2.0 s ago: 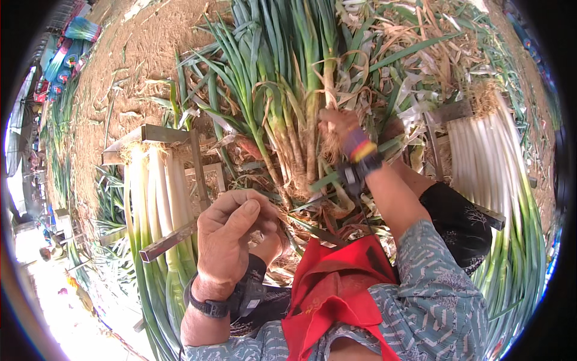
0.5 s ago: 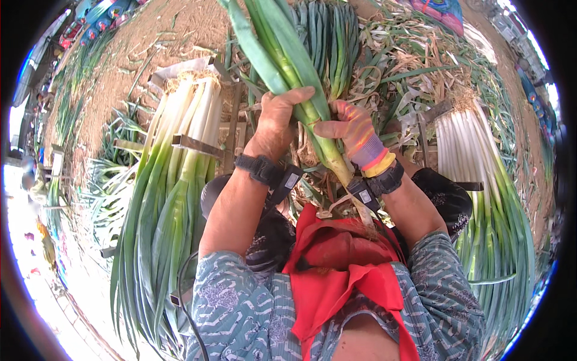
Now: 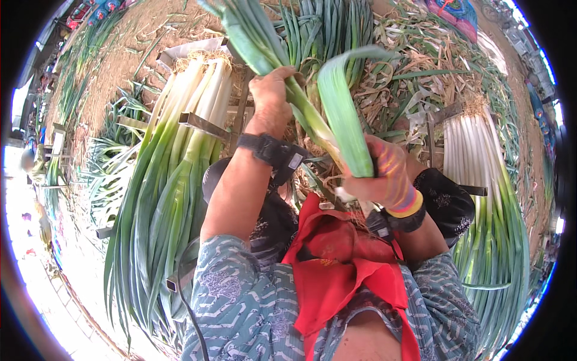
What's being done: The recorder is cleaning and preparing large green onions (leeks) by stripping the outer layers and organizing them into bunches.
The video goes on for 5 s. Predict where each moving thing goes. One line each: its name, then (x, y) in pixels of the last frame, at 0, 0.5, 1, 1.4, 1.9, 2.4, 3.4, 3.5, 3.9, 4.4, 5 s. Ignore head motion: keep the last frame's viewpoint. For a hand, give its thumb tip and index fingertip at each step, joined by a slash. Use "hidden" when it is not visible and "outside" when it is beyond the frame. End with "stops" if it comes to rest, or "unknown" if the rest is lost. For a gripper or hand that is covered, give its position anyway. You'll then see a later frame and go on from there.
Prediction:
large green onion: (288, 86) (259, 83) (269, 85) (281, 85) (291, 93) (277, 127) (170, 173) (149, 166) (130, 236) (134, 157) (144, 136)
left hand: (293, 68)/(288, 70) (252, 64)/(254, 62) (265, 70)/(264, 70) (273, 69)/(275, 71) (279, 74)/(280, 75) (275, 94)/(276, 92) (139, 172)/(160, 143) (130, 194)/(141, 154) (126, 244)/(118, 225) (137, 164)/(129, 151) (142, 146)/(146, 140)
right hand: (348, 173)/(349, 154) (393, 160)/(396, 145) (353, 120)/(349, 106) (347, 133)/(348, 126) (351, 157)/(350, 156) (376, 161)/(376, 158) (305, 229)/(295, 223) (300, 192)/(304, 196) (201, 192)/(193, 177) (304, 145)/(303, 131) (337, 129)/(339, 129)

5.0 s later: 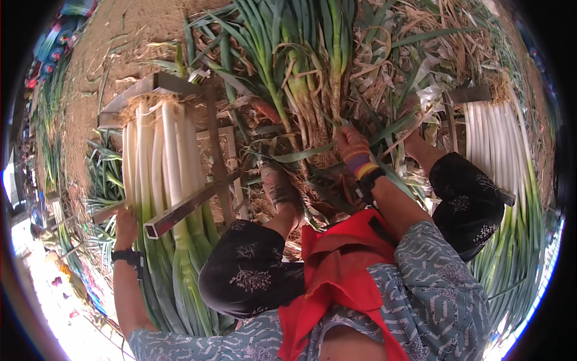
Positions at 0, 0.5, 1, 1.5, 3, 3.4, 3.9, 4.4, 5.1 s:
large green onion: (130, 206) (137, 194) hidden hidden hidden hidden hidden hidden hidden
large green onion: (339, 65) (351, 61) (335, 112) (243, 155) (273, 91) (298, 109) (297, 156) (328, 167) (288, 176)
left hand: (132, 219)/(134, 209) (111, 173)/(113, 163) (320, 102)/(317, 98) (259, 162)/(250, 136) (347, 191)/(340, 178) (317, 176)/(308, 131) (337, 202)/(329, 185) (291, 206)/(299, 206) (328, 219)/(323, 184)
right hand: (339, 133)/(340, 131) (342, 126)/(349, 130) (349, 219)/(354, 200) (314, 223)/(314, 193) (340, 206)/(341, 187) (374, 237)/(371, 218) (337, 231)/(335, 217) (354, 230)/(358, 226) (359, 220)/(350, 199)

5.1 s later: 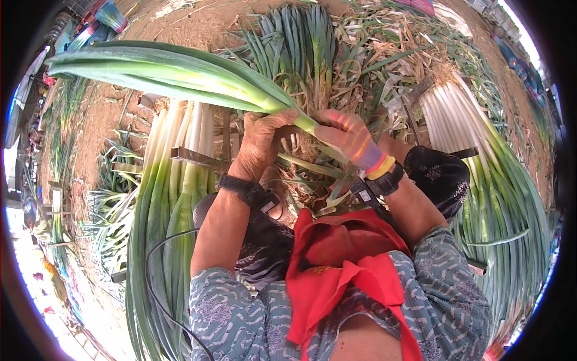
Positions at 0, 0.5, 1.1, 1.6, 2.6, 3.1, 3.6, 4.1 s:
large green onion: (275, 106) (270, 107) (276, 108) (277, 110) (193, 184) (159, 195) (178, 201) (186, 201)
left hand: (293, 111)/(292, 102) (291, 116)/(287, 101) (282, 103)/(289, 103) (283, 104)/(289, 108) (132, 161)/(166, 160) (132, 180)/(143, 184) (157, 183)/(168, 182) (163, 185)/(173, 183)
right hand: (318, 131)/(313, 125) (332, 125)/(324, 123) (318, 131)/(322, 134) (318, 147)/(324, 147) (380, 177)/(382, 177) (299, 180)/(294, 155) (305, 163)/(302, 157) (322, 144)/(324, 142)

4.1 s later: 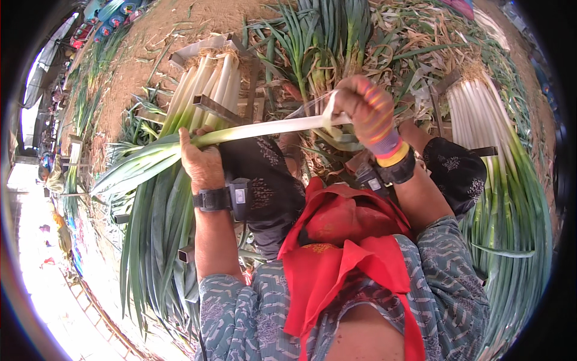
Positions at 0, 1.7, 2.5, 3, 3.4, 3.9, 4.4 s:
large green onion: (198, 141) (147, 166) (198, 141) (194, 131) (196, 136) hidden hidden
large green onion: hidden hidden hidden (350, 54) (350, 54) (366, 61) (368, 21)
left hand: (180, 129)/(190, 130) (118, 159)/(132, 141) (195, 152)/(188, 137) (197, 139)/(201, 136) (198, 143)/(201, 140) (152, 88)/(154, 92) (303, 44)/(304, 45)
right hand: (336, 99)/(338, 99) (276, 159)/(260, 130) (215, 92)/(217, 90) (330, 118)/(332, 114) (342, 93)/(351, 102) (341, 136)/(336, 129) (359, 145)/(346, 149)

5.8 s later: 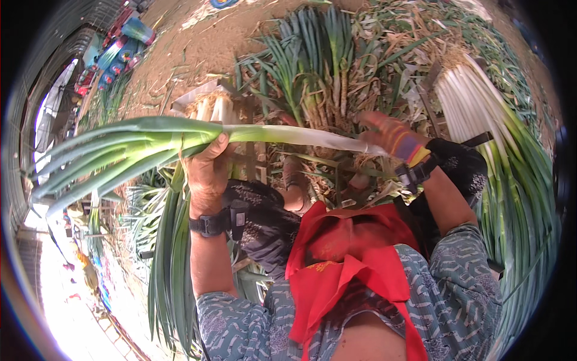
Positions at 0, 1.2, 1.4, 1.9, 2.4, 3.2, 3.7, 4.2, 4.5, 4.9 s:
large green onion: (221, 134) (304, 75) (309, 87) (326, 112) (335, 120) (318, 109) (247, 139) (234, 145) (243, 145) (257, 144)
left hand: (221, 134)/(210, 124) (316, 177)/(312, 170) (293, 108)/(283, 102) (346, 172)/(349, 166) (334, 141)/(339, 143) (320, 108)/(317, 97) (240, 131)/(235, 118) (243, 139)/(238, 133) (220, 134)/(239, 125) (230, 135)/(255, 122)
right hand: (364, 137)/(363, 119) (364, 168)/(363, 155) (369, 182)/(368, 165) (372, 183)/(373, 173) (385, 191)/(386, 180) (379, 187)/(388, 164) (326, 161)/(322, 160) (346, 157)/(348, 136) (329, 184)/(326, 180) (287, 152)/(287, 140)

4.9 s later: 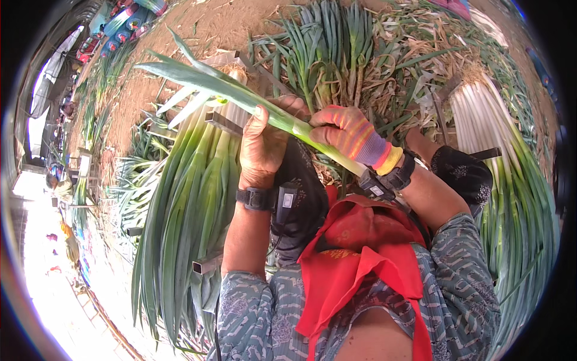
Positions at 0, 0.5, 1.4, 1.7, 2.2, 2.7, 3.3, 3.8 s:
large green onion: (284, 122) (274, 122) (235, 153) (229, 158) (230, 155) (217, 174) (228, 158) (164, 187)
left hand: (259, 108)/(284, 98) (271, 115)/(271, 103) (197, 140)/(198, 144) (193, 150)/(195, 151) (199, 139)/(196, 141) (183, 164)/(181, 162) (193, 141)/(198, 146) (138, 182)/(136, 179)
right hand: (313, 136)/(313, 124) (312, 239)/(309, 228) (416, 147)/(416, 148) (395, 149)/(396, 142) (384, 161)/(390, 159) (390, 131)/(396, 115) (377, 160)/(381, 141) (313, 146)/(308, 121)

